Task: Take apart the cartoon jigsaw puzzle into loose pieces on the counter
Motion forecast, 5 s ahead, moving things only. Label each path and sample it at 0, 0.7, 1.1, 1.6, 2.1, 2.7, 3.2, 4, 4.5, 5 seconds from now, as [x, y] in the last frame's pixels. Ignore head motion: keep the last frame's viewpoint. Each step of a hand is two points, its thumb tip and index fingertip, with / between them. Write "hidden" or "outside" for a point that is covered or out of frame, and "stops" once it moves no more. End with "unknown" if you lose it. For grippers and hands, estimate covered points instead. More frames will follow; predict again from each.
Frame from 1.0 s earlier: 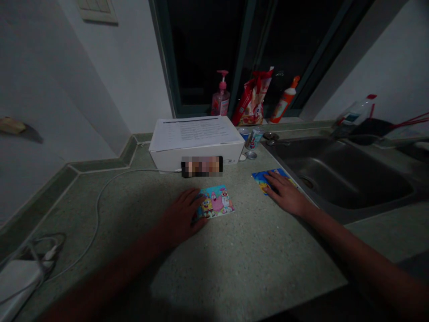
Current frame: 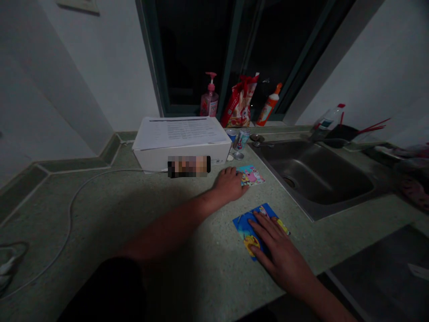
turquoise cartoon jigsaw puzzle: [248, 176] [255, 169] [249, 170] stops
dark blue SpongeBob jigsaw puzzle: [261, 231] [260, 230] [254, 227] [226, 224] [224, 226] [210, 221] [198, 213] [194, 208] stops
left hand: [248, 186]/[241, 176] [257, 178]/[250, 169] [252, 189]/[249, 179] [228, 247]/[226, 223] [226, 259]/[228, 235] [200, 251]/[211, 232] [187, 234]/[198, 222] [179, 226]/[190, 214] [181, 222]/[189, 212] [187, 208]/[188, 195]
right hand: [251, 246]/[247, 222] [253, 246]/[248, 220] [244, 243]/[240, 218] [240, 196]/[234, 185] [242, 188]/[245, 178] [235, 192]/[234, 180] [198, 216]/[190, 204] [202, 223]/[195, 207] [200, 221]/[194, 205] [201, 202]/[197, 192]

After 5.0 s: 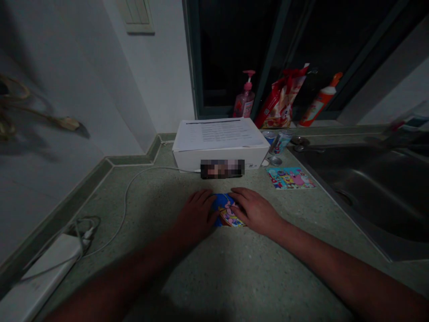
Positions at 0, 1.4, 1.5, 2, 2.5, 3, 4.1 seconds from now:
left hand: [217, 210]/[218, 197] [222, 224]/[221, 200] [223, 224]/[221, 201] [223, 223]/[221, 201] [223, 220]/[221, 198] [215, 210]/[217, 193] [215, 207]/[215, 194]
right hand: [231, 206]/[227, 196] [235, 202]/[230, 194] [235, 202]/[231, 194] [233, 198]/[229, 191] [235, 197]/[230, 193] [236, 197]/[232, 197] [239, 201]/[235, 200]

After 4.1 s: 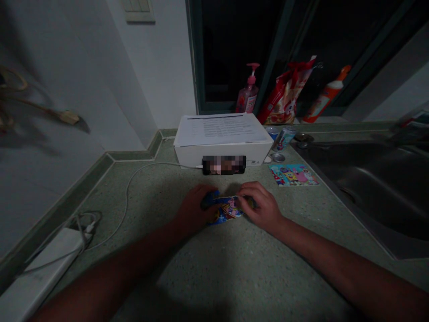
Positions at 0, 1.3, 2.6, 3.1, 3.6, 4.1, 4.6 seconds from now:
dark blue SpongeBob jigsaw puzzle: [225, 207] [223, 205] [227, 207] [228, 207] [228, 209] [226, 214] [224, 217]
left hand: [216, 203]/[217, 191] [216, 203]/[219, 203] [217, 205]/[221, 205] [219, 209]/[225, 211] [218, 202]/[222, 199] [218, 203]/[223, 205] [221, 206]/[226, 200]
right hand: [241, 197]/[237, 197] [235, 200]/[230, 196] [235, 197]/[231, 193] [226, 209]/[221, 192] [235, 202]/[227, 197] [225, 210]/[222, 192] [232, 204]/[226, 201]

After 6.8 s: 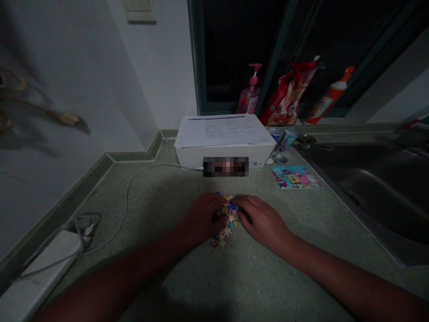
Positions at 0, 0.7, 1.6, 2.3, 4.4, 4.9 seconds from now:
left hand: [225, 215]/[228, 204] [226, 219]/[232, 210] [226, 215]/[231, 207] [223, 233]/[228, 206] [194, 224]/[209, 211] [187, 218]/[197, 215]
right hand: [241, 211]/[231, 206] [237, 223]/[224, 203] [228, 231]/[223, 203] [233, 213]/[225, 211] [255, 227]/[246, 205] [249, 216]/[240, 207]

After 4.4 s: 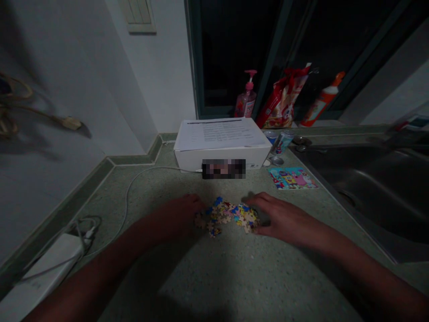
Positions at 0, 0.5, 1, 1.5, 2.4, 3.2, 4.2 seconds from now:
left hand: [194, 225]/[209, 212] [187, 219]/[196, 216] [215, 214]/[221, 211] [223, 249]/[227, 203] [220, 218]/[228, 206] [217, 212]/[224, 210] [218, 206]/[223, 204]
right hand: [254, 227]/[244, 205] [247, 217]/[238, 208] [236, 216]/[230, 211] [228, 234]/[224, 200] [233, 210]/[227, 203] [226, 219]/[223, 197] [232, 206]/[226, 196]

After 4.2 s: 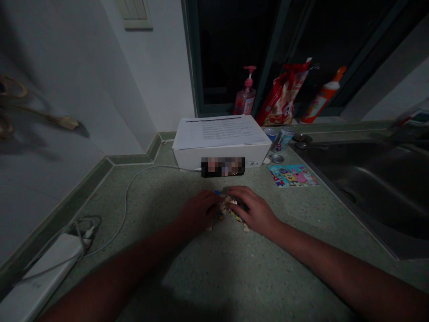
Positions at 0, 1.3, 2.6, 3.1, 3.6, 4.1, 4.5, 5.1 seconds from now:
left hand: [217, 205]/[223, 203] [205, 233]/[216, 202] [220, 222]/[219, 192] [224, 223]/[226, 202] [222, 209]/[226, 205] [214, 213]/[218, 197] [209, 219]/[217, 213] [223, 213]/[229, 199]
right hand: [231, 205]/[225, 195] [245, 233]/[234, 197] [234, 239]/[227, 195] [229, 225]/[224, 205] [229, 211]/[225, 209] [225, 229]/[220, 198] [229, 213]/[222, 210] [231, 212]/[225, 201]

